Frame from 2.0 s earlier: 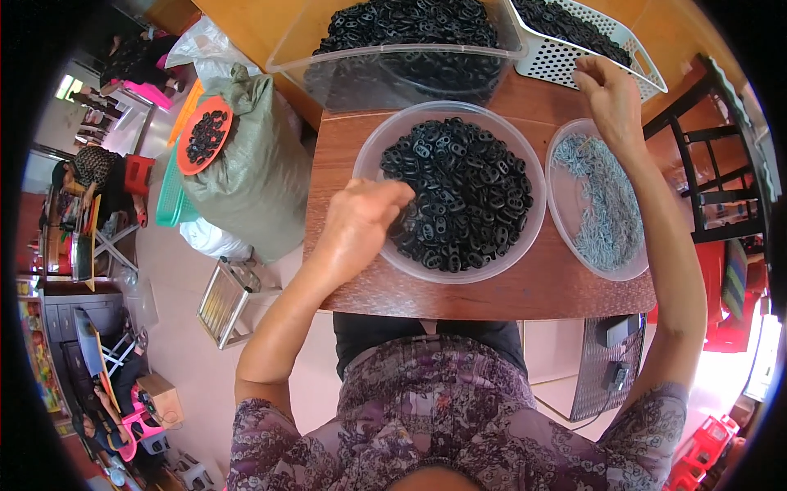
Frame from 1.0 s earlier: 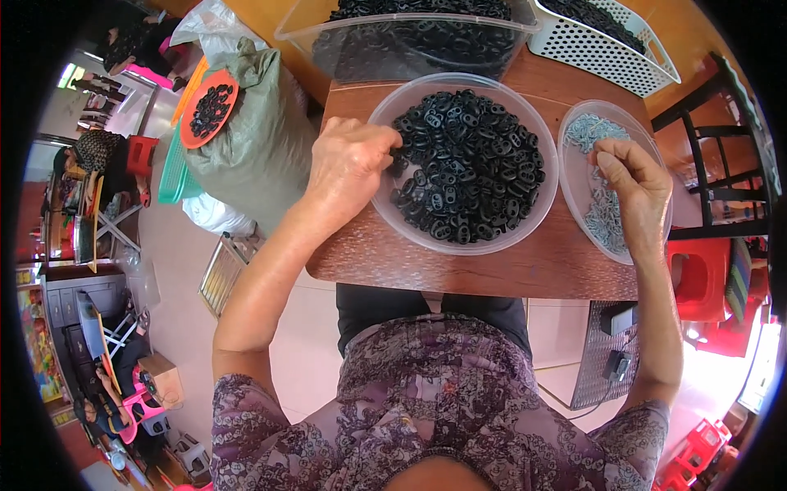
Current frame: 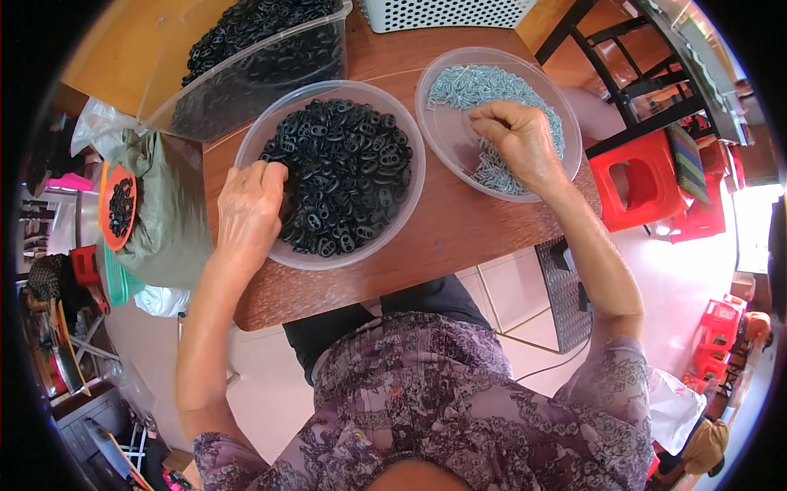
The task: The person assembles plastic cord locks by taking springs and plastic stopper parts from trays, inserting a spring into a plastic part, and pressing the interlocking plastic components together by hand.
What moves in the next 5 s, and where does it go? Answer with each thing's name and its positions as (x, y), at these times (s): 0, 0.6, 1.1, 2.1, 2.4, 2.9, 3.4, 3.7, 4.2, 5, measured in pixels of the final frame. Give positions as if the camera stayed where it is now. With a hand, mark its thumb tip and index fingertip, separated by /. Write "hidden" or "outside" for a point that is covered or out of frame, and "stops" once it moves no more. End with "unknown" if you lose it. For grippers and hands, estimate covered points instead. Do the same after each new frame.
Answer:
black plastic cord lock plunger: hidden hidden (287, 202) hidden hidden hidden (312, 206) (306, 209) (306, 215) (307, 218)
left hand: (269, 194)/(281, 180) (295, 202)/(279, 185) (296, 208)/(277, 177) (311, 212)/(305, 203) (303, 218)/(301, 197) (315, 217)/(275, 156) (323, 218)/(306, 193) (302, 213)/(304, 204) (298, 216)/(302, 203) (303, 219)/(309, 213)
right hand: (480, 124)/(476, 117) (436, 110)/(439, 106) (439, 109)/(443, 110) (322, 198)/(325, 207) (319, 200)/(324, 206) (325, 199)/(327, 193) (324, 202)/(328, 198) (323, 200)/(329, 197) (327, 215)/(329, 212) (326, 218)/(327, 218)

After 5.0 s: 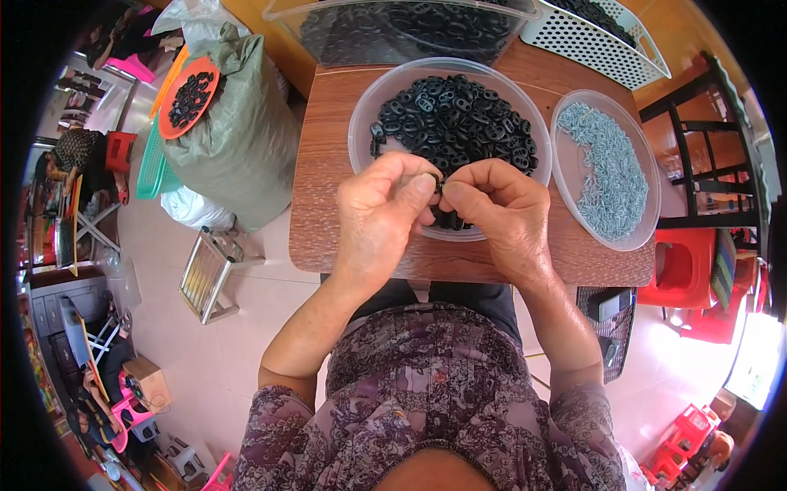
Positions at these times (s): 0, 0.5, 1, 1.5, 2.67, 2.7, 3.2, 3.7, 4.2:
black plastic cord lock plunger: (435, 182) (434, 182) (433, 183) (428, 178) (386, 183) (373, 182) (338, 173) (337, 182) (376, 149)
small metal spring: (443, 185) (440, 185) (437, 184) (434, 181) (397, 185) (386, 184) (351, 174) (349, 183) (387, 149)
left hand: (432, 180)/(437, 177) (437, 191)/(442, 187) (426, 182)/(434, 178) (423, 177)/(434, 175) (378, 184)/(386, 175) (369, 183)/(377, 175) (332, 172)/(342, 164) (332, 181)/(339, 172) (369, 150)/(377, 141)
right hand: (454, 190)/(452, 189) (451, 191)/(451, 189) (449, 191)/(449, 189) (450, 183)/(448, 185) (445, 188)/(437, 175) (439, 178)/(430, 164) (414, 152)/(401, 147) (392, 158)/(387, 156) (426, 153)/(418, 133)

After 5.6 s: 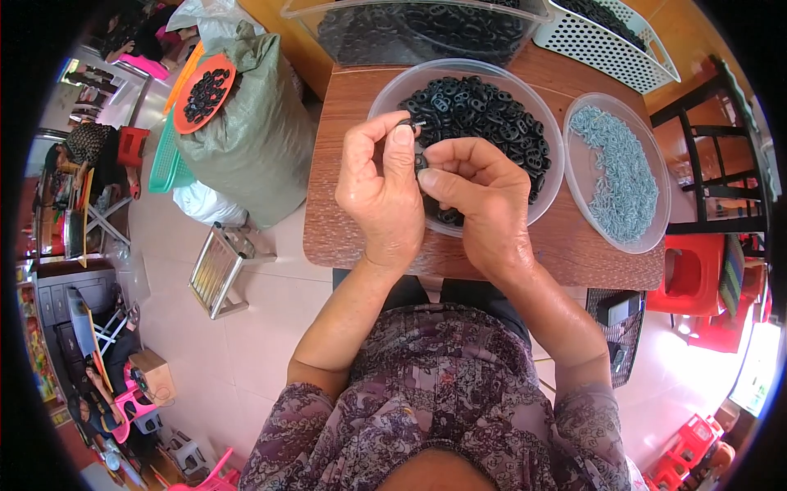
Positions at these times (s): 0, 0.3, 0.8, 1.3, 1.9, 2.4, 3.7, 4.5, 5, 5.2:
black plastic cord lock plunger: (406, 124) (412, 144) (421, 166) (425, 168) (426, 163) (432, 165) (439, 174) (443, 180) (461, 193) (490, 177)
small metal spring: (418, 124) (422, 146) (430, 170) hidden hidden hidden hidden hidden hidden hidden
black plastic cord lock housing: (421, 162) (446, 152) (444, 151) (440, 155) (436, 157) (438, 157) (443, 163) (447, 173) (465, 191) (492, 175)
left hand: (403, 130)/(402, 120) (404, 145)/(402, 133) (417, 167)/(416, 148) (424, 172)/(419, 153) (425, 172)/(416, 149) (431, 169)/(421, 148) (435, 175)/(435, 146) (444, 186)/(435, 158) (451, 195)/(457, 173) (440, 173)/(447, 154)
right hand: (429, 175)/(433, 158) (461, 157)/(455, 143) (464, 149)/(451, 141) (458, 158)/(449, 144) (453, 163)/(449, 145) (458, 162)/(449, 151) (456, 189)/(455, 156) (455, 196)/(462, 168) (469, 205)/(473, 182) (496, 192)/(500, 166)

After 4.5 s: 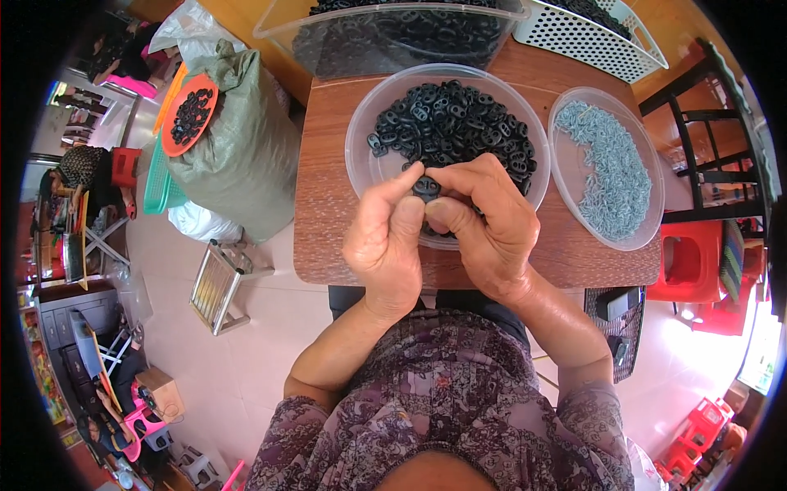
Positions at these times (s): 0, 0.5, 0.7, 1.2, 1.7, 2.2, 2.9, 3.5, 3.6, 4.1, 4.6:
black plastic cord lock plunger: (423, 194) (444, 205) (473, 186) hidden hidden hidden hidden hidden hidden hidden hidden
black plastic cord lock housing: (427, 187) (447, 203) (475, 183) hidden hidden hidden hidden hidden hidden hidden hidden
black plastic cord lock plunger: hidden hidden hidden hidden hidden hidden (424, 193) (433, 161) (434, 171) (432, 176) (447, 180)
left hand: (423, 202)/(414, 172) (433, 207)/(438, 185) (421, 186)/(427, 166) (385, 183)/(389, 179) (388, 170)/(397, 159) (375, 168)/(388, 159) (435, 202)/(432, 193) (431, 166)/(442, 168) (427, 158)/(443, 162) (424, 158)/(445, 158) (435, 170)/(446, 170)
right hand: (437, 208)/(442, 180) (453, 216)/(454, 193) (480, 200)/(482, 174) (606, 31)/(609, 22) (598, 61)/(600, 50) (591, 149)/(588, 141) (580, 154)/(580, 145) (563, 155)/(566, 148) (558, 152)/(560, 145) (573, 146)/(577, 147) (467, 185)/(473, 187)

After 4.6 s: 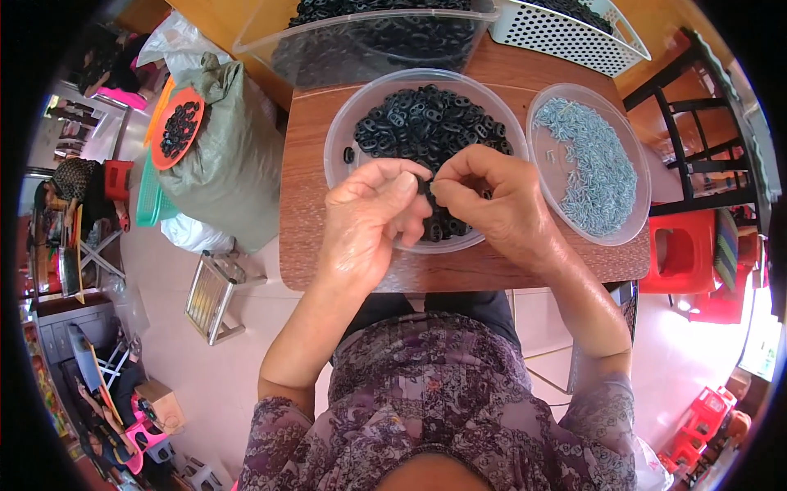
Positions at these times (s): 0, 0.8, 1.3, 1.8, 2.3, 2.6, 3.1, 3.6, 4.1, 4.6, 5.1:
black plastic cord lock plunger: (422, 184) (415, 178) (425, 188) (410, 187) (406, 190) (406, 191) (409, 194) (416, 200) (368, 200) (321, 199) (320, 192)
small metal spring: (432, 185) hidden hidden (413, 189) (418, 193) (416, 194) (417, 197) (397, 198) (379, 200) (331, 196) (330, 187)
black plastic cord lock housing: (348, 155) (348, 155) (348, 155) (348, 155) (348, 155) (348, 155) (348, 155) (348, 155) (348, 155) (354, 160) (361, 167)
left hand: (409, 175)/(421, 174) (412, 183)/(412, 177) (418, 192)/(419, 173) (403, 183)/(406, 176) (401, 197)/(403, 172) (400, 198)/(404, 172) (401, 200)/(405, 176) (409, 204)/(410, 183) (371, 205)/(372, 189) (321, 199)/(322, 187) (321, 193)/(319, 180)
right hand: (442, 188)/(448, 189) (432, 202)/(429, 195) (438, 187)/(442, 186) (422, 197)/(423, 193) (429, 197)/(429, 193) (425, 200)/(425, 196) (426, 199)/(426, 197) (429, 201)/(432, 204) (412, 172)/(415, 164) (359, 156)/(359, 151) (359, 167)/(352, 157)

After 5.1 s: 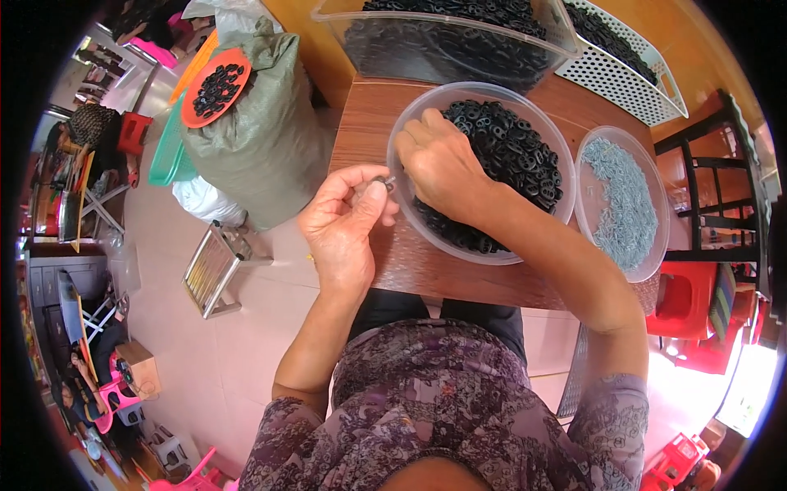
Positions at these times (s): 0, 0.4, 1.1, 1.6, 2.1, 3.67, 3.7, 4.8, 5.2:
black plastic cord lock plunger: (380, 182) (395, 178) (456, 178) (458, 189) (444, 173) (460, 196) (460, 196) (464, 196) (468, 204)
small metal spring: (391, 179) (404, 176) (464, 174) (468, 187) (452, 168) hidden hidden hidden hidden
black plastic cord lock housing: (423, 166) (428, 172) (486, 173) (484, 177) (472, 188) (474, 183) (474, 183) (478, 191) (481, 197)
left hand: (381, 183)/(380, 169) (393, 180)/(395, 169) (451, 179)/(454, 166) (457, 191)/(449, 167) (441, 180)/(436, 157) (458, 198)/(449, 174) (458, 197)/(449, 173) (460, 201)/(453, 173) (466, 206)/(469, 176)
right hand: (413, 165)/(409, 153) (439, 172)/(440, 163) (492, 171)/(483, 164) (491, 175)/(482, 167) (482, 193)/(475, 177) (484, 183)/(477, 175) (483, 185)/(478, 177) (479, 219)/(486, 189) (481, 220)/(483, 188)

